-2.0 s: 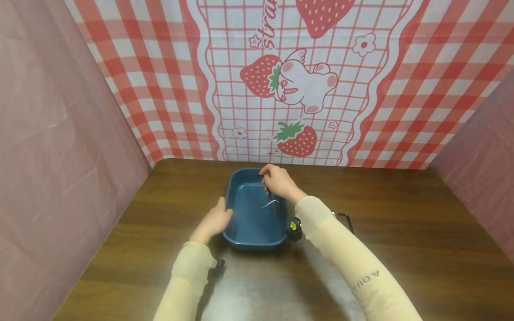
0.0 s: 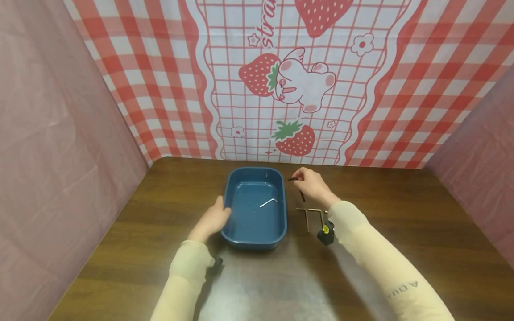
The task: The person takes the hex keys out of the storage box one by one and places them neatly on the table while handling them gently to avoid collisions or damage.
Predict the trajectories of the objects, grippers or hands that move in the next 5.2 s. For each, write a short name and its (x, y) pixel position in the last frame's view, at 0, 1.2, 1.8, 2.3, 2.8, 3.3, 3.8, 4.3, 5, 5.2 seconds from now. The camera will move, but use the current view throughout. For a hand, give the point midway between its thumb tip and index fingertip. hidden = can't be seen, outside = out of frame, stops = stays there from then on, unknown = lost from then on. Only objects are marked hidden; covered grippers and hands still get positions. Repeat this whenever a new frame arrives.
black hex key: (301, 189) (325, 199) (337, 201) (346, 206) (350, 210) (356, 217) (360, 220) stops
right hand: (299, 179) (321, 187) (335, 191) (342, 195) (348, 202) (353, 211) (358, 214) stops

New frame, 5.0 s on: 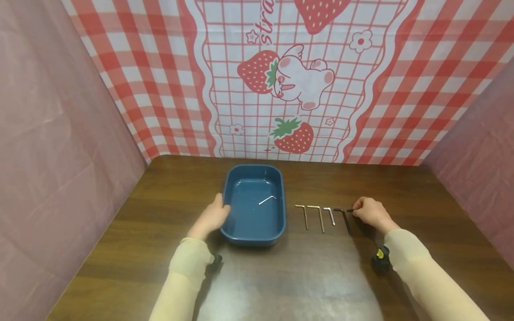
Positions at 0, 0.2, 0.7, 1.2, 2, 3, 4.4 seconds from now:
right hand: (358, 211) (358, 211) (358, 211) (358, 211) (310, 185) (271, 189) (275, 202)

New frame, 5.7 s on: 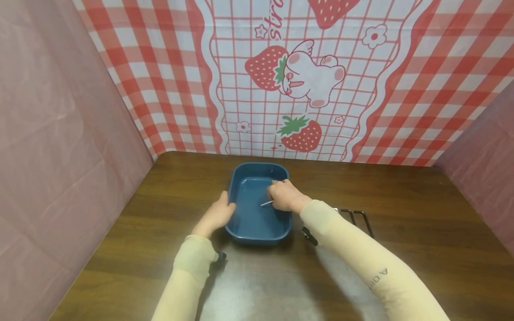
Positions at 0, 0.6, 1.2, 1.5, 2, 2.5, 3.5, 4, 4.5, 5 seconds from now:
thin silver hex key: (269, 202) (269, 196) (275, 193) (277, 194) (282, 194) (284, 191) (301, 188) (316, 195) (335, 199) (347, 203)
right hand: (279, 201) (276, 195) (277, 195) (278, 194) (283, 194) (285, 191) (302, 184) (316, 186) (330, 188) (343, 192)

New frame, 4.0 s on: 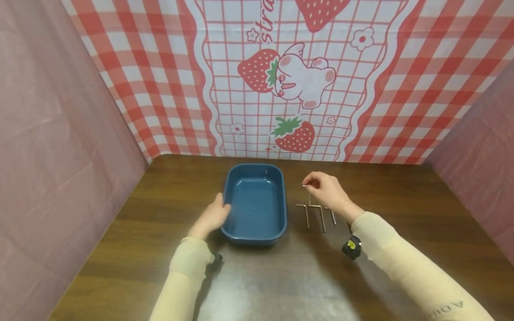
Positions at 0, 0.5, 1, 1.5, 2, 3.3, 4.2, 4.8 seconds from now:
thin silver hex key: (309, 194) (328, 198) (340, 202) (348, 204) (356, 205) (370, 218) stops
right hand: (309, 185) (323, 187) (336, 191) (345, 192) (354, 195) (364, 208) stops

